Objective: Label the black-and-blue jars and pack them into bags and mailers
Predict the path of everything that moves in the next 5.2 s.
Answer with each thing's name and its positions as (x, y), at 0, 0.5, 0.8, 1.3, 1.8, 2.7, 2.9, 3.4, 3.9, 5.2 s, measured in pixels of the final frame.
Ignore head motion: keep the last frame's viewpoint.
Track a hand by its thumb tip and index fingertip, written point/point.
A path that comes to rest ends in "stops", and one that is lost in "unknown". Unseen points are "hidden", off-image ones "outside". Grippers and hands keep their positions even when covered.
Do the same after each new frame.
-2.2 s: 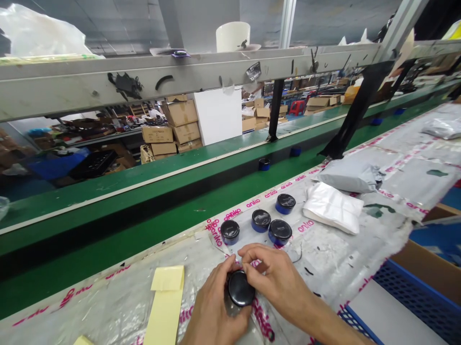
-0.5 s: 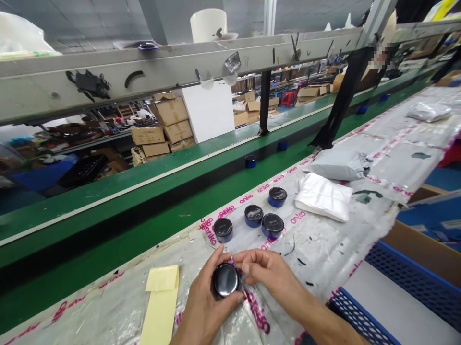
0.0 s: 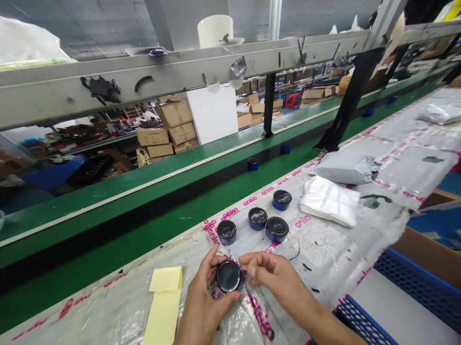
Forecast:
black-and-blue round jar: (228, 277) (230, 271) (230, 275) (228, 279) (231, 280) (231, 279) (231, 279) (231, 279) (231, 278) (249, 250)
left hand: (232, 291)/(217, 247) (231, 289)/(218, 245) (234, 289)/(219, 247) (235, 286)/(219, 249) (234, 288)/(222, 253) (234, 287)/(221, 253) (233, 287)/(222, 253) (232, 288)/(222, 254) (232, 288)/(222, 253) (231, 277)/(210, 249)
right hand: (248, 268)/(251, 277) (244, 266)/(249, 275) (242, 270)/(245, 278) (237, 276)/(241, 284) (242, 280)/(243, 287) (243, 277)/(242, 285) (244, 278)/(242, 285) (244, 277)/(242, 283) (245, 278)/(242, 285) (246, 261)/(242, 239)

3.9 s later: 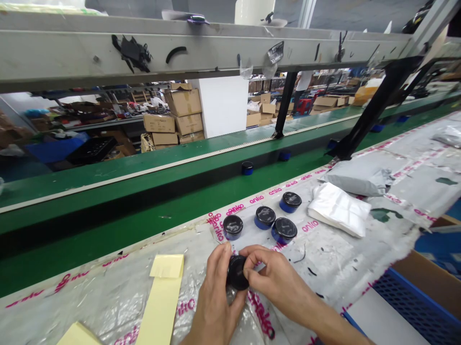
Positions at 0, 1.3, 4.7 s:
black-and-blue round jar: (237, 272) (257, 246) (259, 247)
left hand: (235, 282)/(229, 246) (236, 271)/(217, 240) (241, 332)/(237, 278)
right hand: (251, 274)/(248, 280) (251, 257)/(249, 234) (249, 283)/(254, 290)

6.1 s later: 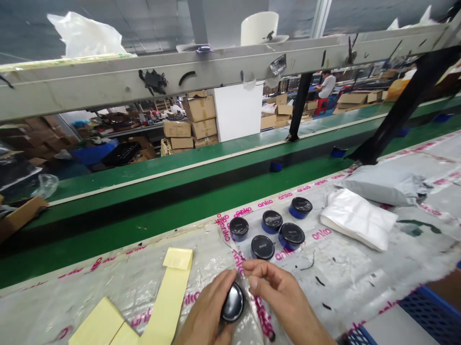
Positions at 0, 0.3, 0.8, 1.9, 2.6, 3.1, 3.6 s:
black-and-blue round jar: (231, 302) (233, 304) (232, 291) (230, 283) stops
left hand: (225, 328)/(235, 275) (237, 321)/(238, 285) (239, 303)/(234, 274) (234, 287)/(225, 259) stops
right hand: (249, 277)/(253, 289) (248, 287)/(253, 296) (247, 288)/(253, 298) (241, 288)/(245, 296) (241, 286)/(242, 293) (241, 286)/(242, 292) (240, 285)/(239, 288)

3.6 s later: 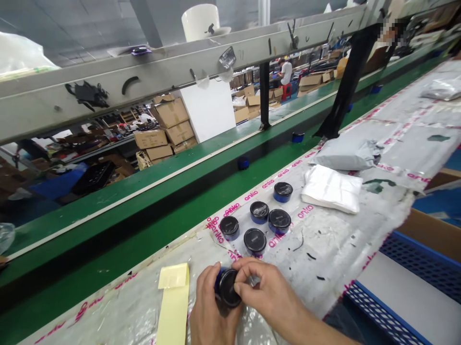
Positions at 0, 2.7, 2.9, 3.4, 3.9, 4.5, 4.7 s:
black-and-blue round jar: (228, 287) hidden outside outside stops
yellow label backing strip with folded end: (173, 305) (173, 305) (171, 334) outside (158, 333) (173, 306) (175, 321)
right hand: (239, 287)/(238, 291) (183, 291)/(175, 280) (183, 289)/(171, 273) (163, 291)/(171, 280) (178, 300)/(169, 312) (180, 289)/(192, 289) (197, 296)/(209, 303)

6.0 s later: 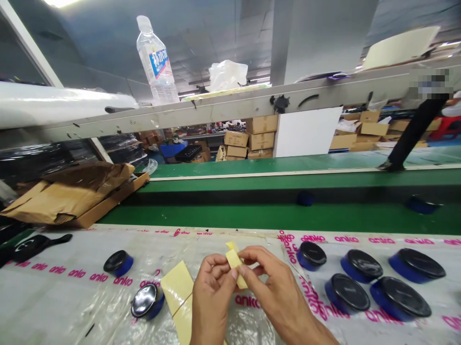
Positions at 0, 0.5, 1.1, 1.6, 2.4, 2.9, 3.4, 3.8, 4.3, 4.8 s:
yellow label backing strip with folded end: (236, 265) (241, 266) (235, 270) (233, 260) (236, 280) (228, 301) (228, 306) (226, 313) (226, 315) (224, 318)
left hand: (239, 266)/(225, 261) (242, 266)/(227, 243) (243, 275)/(236, 257) (232, 264)/(221, 262) (247, 281)/(246, 256) (245, 282)/(231, 262) (239, 282)/(229, 270) (238, 280)/(233, 273) (238, 284)/(233, 277) (235, 285)/(231, 278)
right hand: (242, 266)/(235, 261) (249, 266)/(239, 258) (248, 274)/(242, 276) (256, 260)/(257, 265) (247, 265)/(247, 260) (241, 281)/(240, 278) (243, 275)/(243, 280) (241, 282)/(229, 279) (245, 282)/(240, 288) (243, 285)/(237, 292)

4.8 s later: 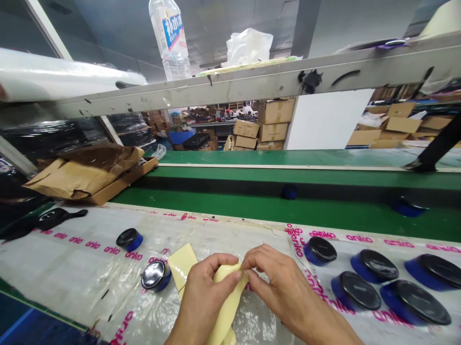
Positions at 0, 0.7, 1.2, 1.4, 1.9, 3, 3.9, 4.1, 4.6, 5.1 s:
black-and-blue round jar: (156, 276) (156, 276) (156, 276) (153, 281) (170, 267) (234, 267) stops
yellow label backing strip with folded end: (228, 299) (225, 286) (221, 274) (243, 247) stops
left hand: (241, 270)/(237, 263) (228, 268)/(231, 257) (196, 258)/(196, 248) (164, 274)/(139, 259) (183, 267)/(164, 251) (240, 266)/(231, 244) stops
right hand: (250, 272)/(244, 277) (249, 266)/(244, 272) (243, 259)/(242, 265) (241, 257)/(241, 266) (253, 245)/(251, 252) (251, 269)/(252, 277) (251, 270)/(249, 275) stops

